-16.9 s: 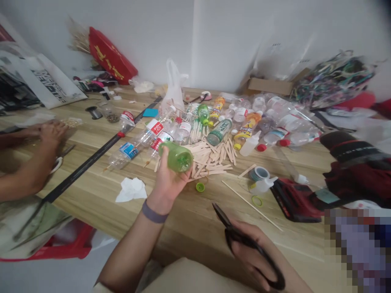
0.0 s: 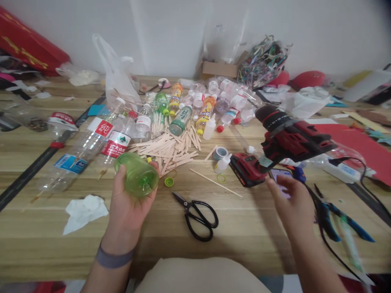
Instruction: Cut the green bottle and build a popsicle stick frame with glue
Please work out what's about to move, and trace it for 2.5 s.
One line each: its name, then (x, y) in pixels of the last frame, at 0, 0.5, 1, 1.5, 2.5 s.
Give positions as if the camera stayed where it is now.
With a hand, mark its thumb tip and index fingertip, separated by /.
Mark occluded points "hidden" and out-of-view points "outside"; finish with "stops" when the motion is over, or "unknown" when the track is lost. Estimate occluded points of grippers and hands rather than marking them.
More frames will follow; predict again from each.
green plastic bottle: (137, 174) (136, 176) (139, 174) (155, 180) (174, 183)
long wooden skewer: (216, 183) (212, 180) (186, 193) (175, 184) (178, 184)
left hand: (126, 163)/(135, 157) (125, 163)/(131, 162) (132, 161)/(135, 162) (167, 181)/(168, 171) (190, 190)/(181, 177)
right hand: (263, 177)/(266, 177) (227, 195)/(229, 196) (210, 211)/(209, 211) (196, 205)/(196, 219) (190, 201)/(201, 202)

